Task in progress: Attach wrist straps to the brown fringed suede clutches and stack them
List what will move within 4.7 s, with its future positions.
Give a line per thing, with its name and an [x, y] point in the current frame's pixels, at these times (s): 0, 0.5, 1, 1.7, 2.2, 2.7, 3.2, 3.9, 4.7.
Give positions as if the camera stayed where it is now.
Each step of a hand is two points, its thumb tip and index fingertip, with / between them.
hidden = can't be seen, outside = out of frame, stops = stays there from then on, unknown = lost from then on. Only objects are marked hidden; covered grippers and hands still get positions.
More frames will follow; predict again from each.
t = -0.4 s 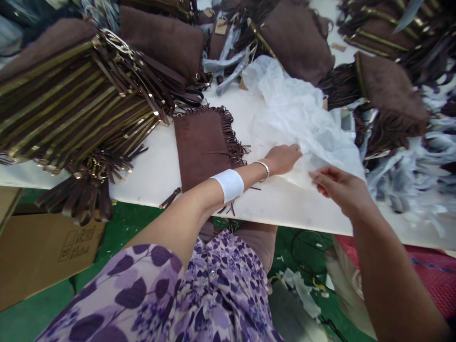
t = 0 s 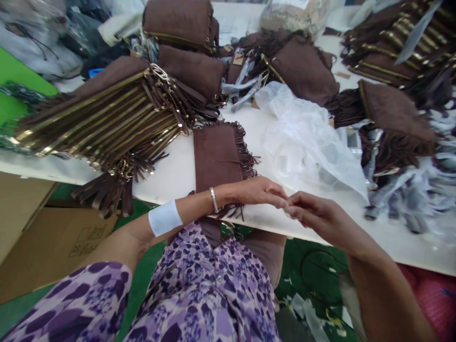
brown fringed suede clutch: [219, 160] [219, 160] [219, 160] [217, 163] [214, 165] [214, 165] [215, 164] [218, 163] [217, 174]
small clear plastic sleeve: [288, 205] [211, 216] [175, 232] [159, 225] [163, 218] [163, 218] [163, 217] [183, 213] [181, 216]
left hand: [284, 205]/[288, 205] [204, 215]/[203, 221] [172, 236]/[172, 238] [156, 225]/[162, 230] [161, 219]/[165, 223] [160, 217]/[165, 222] [159, 216]/[165, 222] [183, 210]/[189, 216] [180, 213]/[182, 218]
right hand: [289, 211]/[287, 212] [218, 212]/[224, 219] [176, 219]/[186, 226] [181, 206]/[180, 207] [176, 205]/[170, 205] [176, 208]/[169, 205] [182, 210]/[171, 208] [200, 196]/[192, 190] [203, 223]/[195, 219]

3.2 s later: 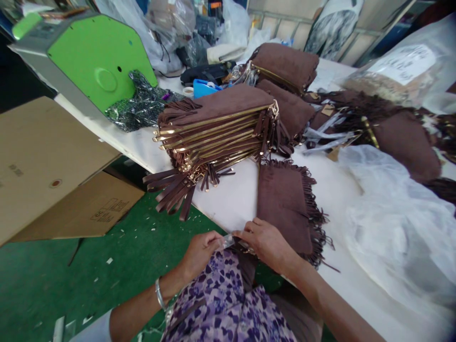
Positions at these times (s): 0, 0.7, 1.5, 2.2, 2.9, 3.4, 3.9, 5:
brown fringed suede clutch: [286, 204] [285, 203] [279, 213] stops
small clear plastic sleeve: [226, 242] [244, 246] [243, 249] [241, 255] [241, 255] [241, 255] [241, 258] [246, 251]
left hand: [223, 240]/[224, 247] [247, 244]/[249, 251] [246, 247]/[242, 251] [253, 247]/[249, 253] [251, 245]/[248, 244] [248, 247]/[248, 244] [248, 243]/[248, 242] [247, 237]/[248, 243]
right hand: [245, 242]/[234, 235] [273, 239]/[264, 227] [262, 266]/[254, 258] [261, 262]/[256, 254] [254, 254]/[252, 256] [254, 249]/[255, 254] [256, 258]/[253, 257] [255, 254]/[252, 248]

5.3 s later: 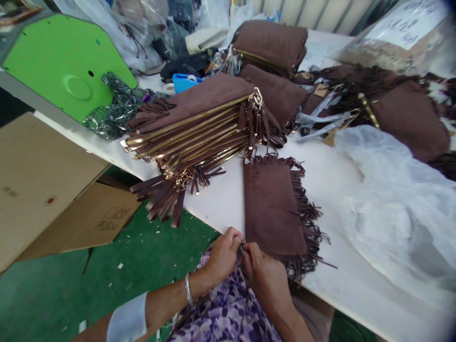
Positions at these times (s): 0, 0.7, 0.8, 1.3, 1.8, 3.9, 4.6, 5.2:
small clear plastic sleeve: [240, 252] [236, 258] [236, 258] [228, 256] [229, 255] hidden [229, 272] [225, 272]
left hand: [239, 237]/[242, 242] [243, 252]/[240, 255] [244, 252]/[241, 257] [231, 254]/[225, 263] [236, 249]/[233, 257] unknown
right hand: [247, 254]/[246, 255] [247, 248]/[247, 251] [251, 248]/[250, 248] [251, 256]/[242, 242] [252, 256]/[242, 244] [244, 264]/[241, 251] [248, 267]/[237, 254] [244, 265]/[238, 260]

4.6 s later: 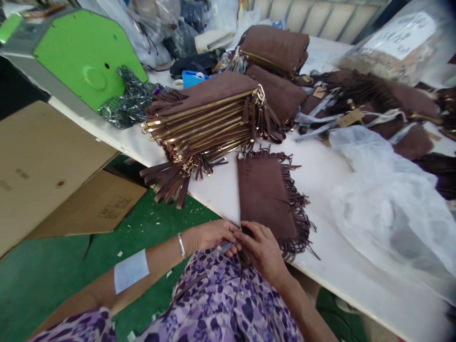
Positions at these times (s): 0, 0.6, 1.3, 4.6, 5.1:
small clear plastic sleeve: [228, 246] [225, 247] [227, 246] hidden [232, 236]
left hand: [239, 246]/[243, 243] [236, 244]/[236, 247] [235, 244]/[235, 247] unknown
right hand: [246, 243]/[236, 232] [242, 242]/[236, 237] [241, 240]/[238, 239] outside [296, 270]/[291, 264]

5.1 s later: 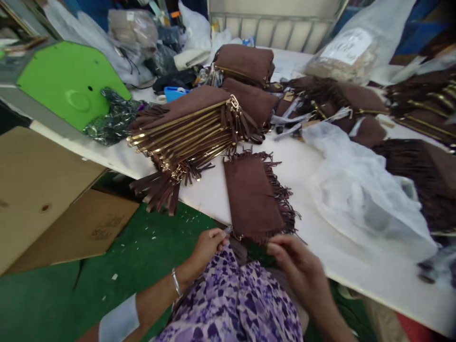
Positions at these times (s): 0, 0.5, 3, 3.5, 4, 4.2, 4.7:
brown fringed suede clutch: [255, 197] [255, 197] [255, 197] [257, 199] [246, 184] [250, 177] [255, 176]
small clear plastic sleeve: [225, 233] hidden hidden hidden [225, 207] [228, 197] [238, 193]
right hand: [279, 250]/[275, 247] [231, 236]/[226, 235] unknown

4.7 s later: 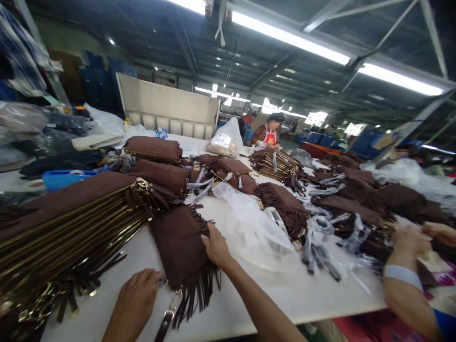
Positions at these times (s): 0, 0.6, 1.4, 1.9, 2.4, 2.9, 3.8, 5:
small clear plastic sleeve: [161, 281] [148, 284] stops
long clear plastic sleeve: hidden hidden [254, 244] [257, 247] [258, 261] [244, 291] outside outside
brown wrist strap with gold clasp: [166, 321] [166, 321] [166, 321] [166, 321] [166, 321] [166, 321] [166, 321] outside
left hand: [153, 285]/[162, 275] [181, 269]/[187, 260] [252, 247]/[255, 239] [251, 245]/[255, 238] [249, 244]/[254, 240] [247, 296]/[244, 295] outside outside
right hand: [206, 237]/[209, 225] [251, 243]/[247, 232] [259, 245]/[255, 246] [260, 251]/[257, 244] [261, 281]/[258, 284] [252, 279]/[254, 287] outside outside

